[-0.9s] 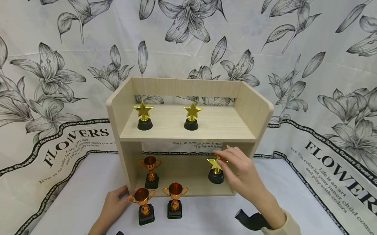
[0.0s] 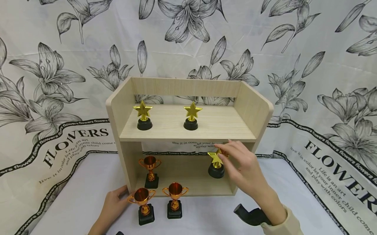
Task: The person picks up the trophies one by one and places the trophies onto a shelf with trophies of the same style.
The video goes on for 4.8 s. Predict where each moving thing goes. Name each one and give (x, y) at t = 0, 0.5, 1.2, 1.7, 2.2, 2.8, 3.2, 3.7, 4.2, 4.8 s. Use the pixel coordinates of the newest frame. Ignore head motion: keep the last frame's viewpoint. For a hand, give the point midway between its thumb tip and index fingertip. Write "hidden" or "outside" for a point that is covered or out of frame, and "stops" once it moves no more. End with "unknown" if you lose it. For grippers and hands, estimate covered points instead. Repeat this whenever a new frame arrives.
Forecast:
gold star trophy: (217, 163) (218, 161) (221, 156) (221, 153) (222, 149) (223, 145) (224, 142) (226, 137) (228, 130) (227, 123)
right hand: (222, 151) (224, 148) (227, 144) (228, 140) (230, 136) (231, 132) (233, 129) (235, 125) (237, 117) (236, 110)

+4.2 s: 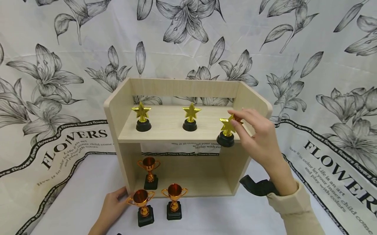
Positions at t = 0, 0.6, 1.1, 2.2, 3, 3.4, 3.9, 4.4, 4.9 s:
gold star trophy: (227, 131) (226, 124) (228, 118) stops
right hand: (235, 118) (234, 111) (236, 106) stops

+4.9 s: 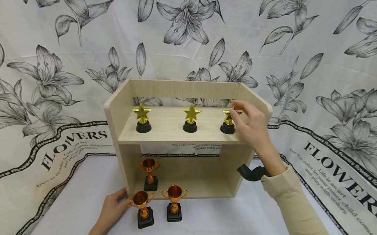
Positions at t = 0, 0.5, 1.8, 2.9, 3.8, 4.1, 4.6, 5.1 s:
right hand: (237, 107) (240, 108) (236, 124) (232, 139) (225, 152) (221, 156) (217, 159) (209, 163)

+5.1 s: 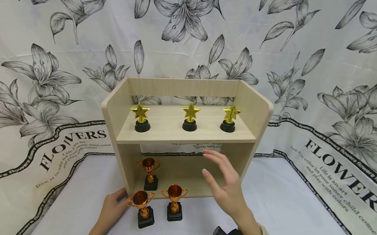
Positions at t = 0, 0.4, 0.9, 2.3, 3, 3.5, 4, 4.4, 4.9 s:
right hand: (208, 163) (203, 164) (197, 169) (180, 185) (177, 190) (179, 190) (179, 189) (180, 188) (181, 184)

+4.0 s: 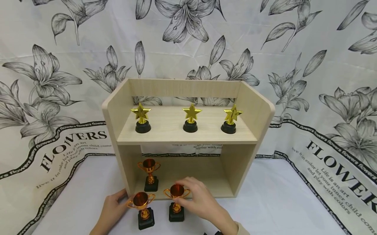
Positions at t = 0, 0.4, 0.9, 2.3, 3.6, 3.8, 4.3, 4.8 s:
bronze cup trophy: (177, 202) (178, 200) (178, 197) (180, 185) (184, 176) stops
right hand: (179, 190) (180, 189) (181, 185) (185, 174) (188, 164) stops

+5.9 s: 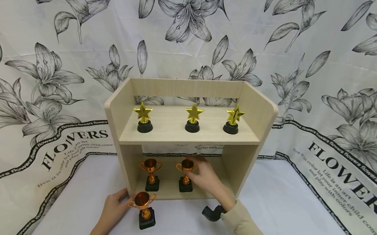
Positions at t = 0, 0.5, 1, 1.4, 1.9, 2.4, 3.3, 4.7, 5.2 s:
right hand: (190, 164) (189, 164) (185, 167) (180, 169) (172, 176) (164, 186) (149, 198) (147, 198) (150, 196)

